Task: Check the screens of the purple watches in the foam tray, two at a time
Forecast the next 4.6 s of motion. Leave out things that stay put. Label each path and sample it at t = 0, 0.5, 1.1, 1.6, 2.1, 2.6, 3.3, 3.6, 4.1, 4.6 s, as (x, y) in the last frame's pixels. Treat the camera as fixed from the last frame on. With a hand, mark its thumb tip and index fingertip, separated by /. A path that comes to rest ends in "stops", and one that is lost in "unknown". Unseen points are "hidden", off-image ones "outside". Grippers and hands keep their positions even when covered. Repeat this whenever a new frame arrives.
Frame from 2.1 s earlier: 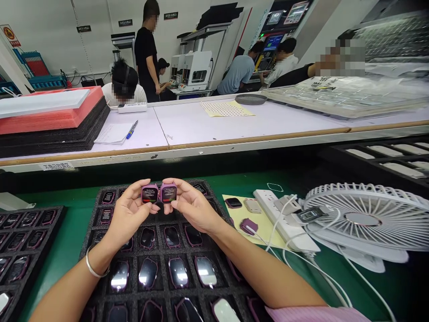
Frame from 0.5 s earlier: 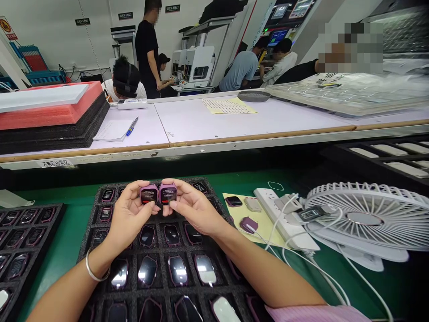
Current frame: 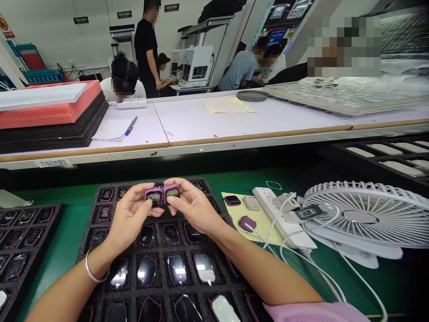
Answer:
purple smartwatch: (154, 195) (153, 196) (150, 176) (137, 86) (125, 20) (140, 156) (145, 204) (147, 205) stops
purple smartwatch: (172, 192) (171, 193) (167, 176) (161, 85) (166, 15) (166, 155) (162, 202) stops
left hand: (154, 198)/(154, 185) (152, 202)/(153, 185) (148, 183)/(147, 160) (134, 95)/(134, 58) (145, 44)/outside (152, 169)/(139, 134) (152, 207)/(147, 193) (153, 210)/(148, 194) (149, 208)/(147, 195) (150, 207)/(147, 196)
right hand: (167, 198)/(164, 185) (167, 202)/(164, 184) (169, 171)/(161, 163) (168, 68)/(156, 65) (170, 50)/outside (167, 171)/(159, 139) (163, 205)/(155, 192) (163, 208)/(157, 194) (163, 212)/(158, 196) (164, 213)/(157, 196)

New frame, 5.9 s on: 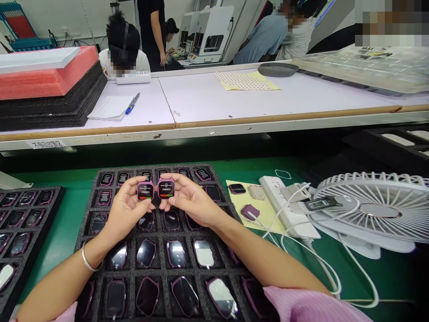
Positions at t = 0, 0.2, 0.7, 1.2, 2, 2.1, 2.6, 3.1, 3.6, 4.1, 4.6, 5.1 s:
purple smartwatch: (145, 191) (146, 191) (148, 195) (149, 199) (147, 194) (147, 194) (147, 193) (148, 191) (149, 193) (144, 197) (147, 192) (144, 196)
left hand: (153, 200)/(146, 179) (154, 200)/(147, 181) (152, 197)/(148, 186) (152, 196)/(149, 190) (153, 199)/(148, 185) (154, 200)/(148, 184) (151, 197)/(148, 182) (154, 200)/(147, 181) (153, 203)/(149, 182) (151, 195)/(147, 189) (154, 202)/(148, 181) (150, 192)/(146, 187)

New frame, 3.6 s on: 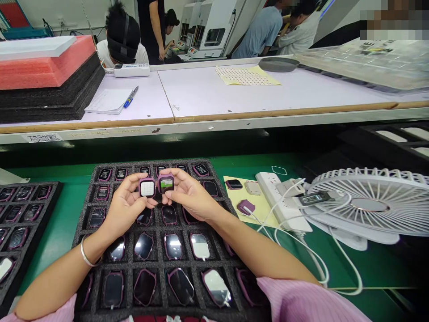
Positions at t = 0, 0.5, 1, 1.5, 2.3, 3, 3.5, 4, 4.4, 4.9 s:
left hand: (151, 197)/(147, 177) (149, 189)/(145, 183) (152, 197)/(146, 176) (148, 187)/(143, 182) (149, 191)/(144, 174) (145, 185)/(143, 180) (144, 188)/(143, 181) (147, 187)/(142, 181) (152, 194)/(149, 174) (158, 192)/(156, 179)
right hand: (163, 194)/(160, 174) (164, 193)/(160, 176) (164, 191)/(161, 174) (164, 192)/(161, 175) (165, 191)/(162, 174) (166, 191)/(163, 174) (166, 191)/(162, 174) (168, 180)/(163, 176) (167, 192)/(160, 171) (184, 177)/(181, 170)

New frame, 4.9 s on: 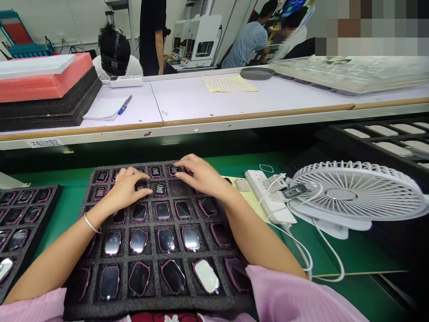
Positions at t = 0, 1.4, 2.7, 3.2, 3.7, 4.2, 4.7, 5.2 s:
purple smartwatch: (141, 187) (129, 198) hidden hidden hidden hidden hidden hidden
purple smartwatch: hidden (116, 168) (129, 180) stops
purple smartwatch: hidden (137, 173) (147, 182) (149, 181) stops
left hand: (152, 191)/(151, 179) (133, 170)/(130, 160) (138, 184)/(136, 169) stops
right hand: (176, 176)/(173, 170) (143, 174)/(134, 160) (155, 182)/(141, 171) (157, 183)/(142, 171) stops

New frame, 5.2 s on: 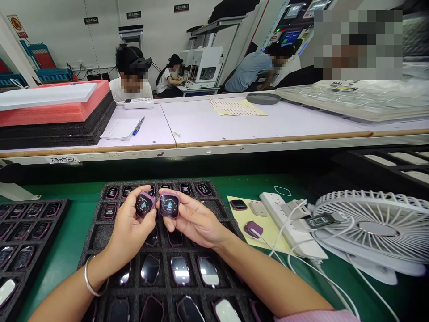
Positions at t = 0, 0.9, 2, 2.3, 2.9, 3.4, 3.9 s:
purple smartwatch: (144, 204) (150, 198) (152, 202) stops
purple smartwatch: (169, 206) (169, 196) (170, 200) stops
left hand: (154, 208)/(149, 188) (150, 194)/(150, 184) (156, 203)/(152, 191) (154, 204)/(152, 191) (154, 202)/(156, 194) (155, 203)/(155, 194) (157, 204)/(155, 192)
right hand: (178, 206)/(160, 192) (170, 200)/(165, 187) (168, 206)/(163, 190) (168, 208)/(164, 190) (170, 200)/(166, 192) stops

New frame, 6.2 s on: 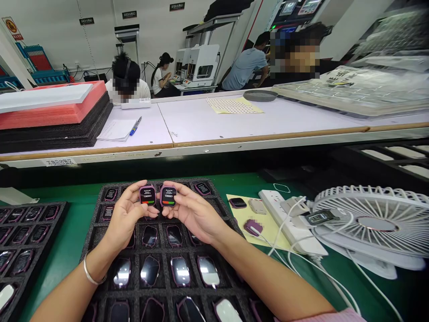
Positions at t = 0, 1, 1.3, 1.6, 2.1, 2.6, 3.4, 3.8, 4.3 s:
purple smartwatch: (147, 196) (148, 197) (148, 197) (148, 198) (148, 199) (149, 200) (155, 203) (155, 204) (148, 181)
purple smartwatch: (168, 196) (169, 196) (170, 197) (170, 197) (169, 198) (170, 199) (174, 199) (174, 200) (168, 179)
left hand: (151, 202)/(146, 183) (151, 204)/(147, 182) (151, 203)/(147, 182) (151, 204)/(147, 183) (156, 207)/(148, 186) (158, 209)/(149, 189) (154, 207)/(154, 189) (153, 207)/(155, 190) (145, 187)/(147, 167)
right hand: (171, 196)/(164, 185) (170, 207)/(165, 186) (172, 208)/(165, 185) (171, 207)/(165, 185) (170, 208)/(165, 186) (171, 209)/(165, 186) (171, 205)/(168, 188) (170, 207)/(169, 189) (174, 171)/(163, 167)

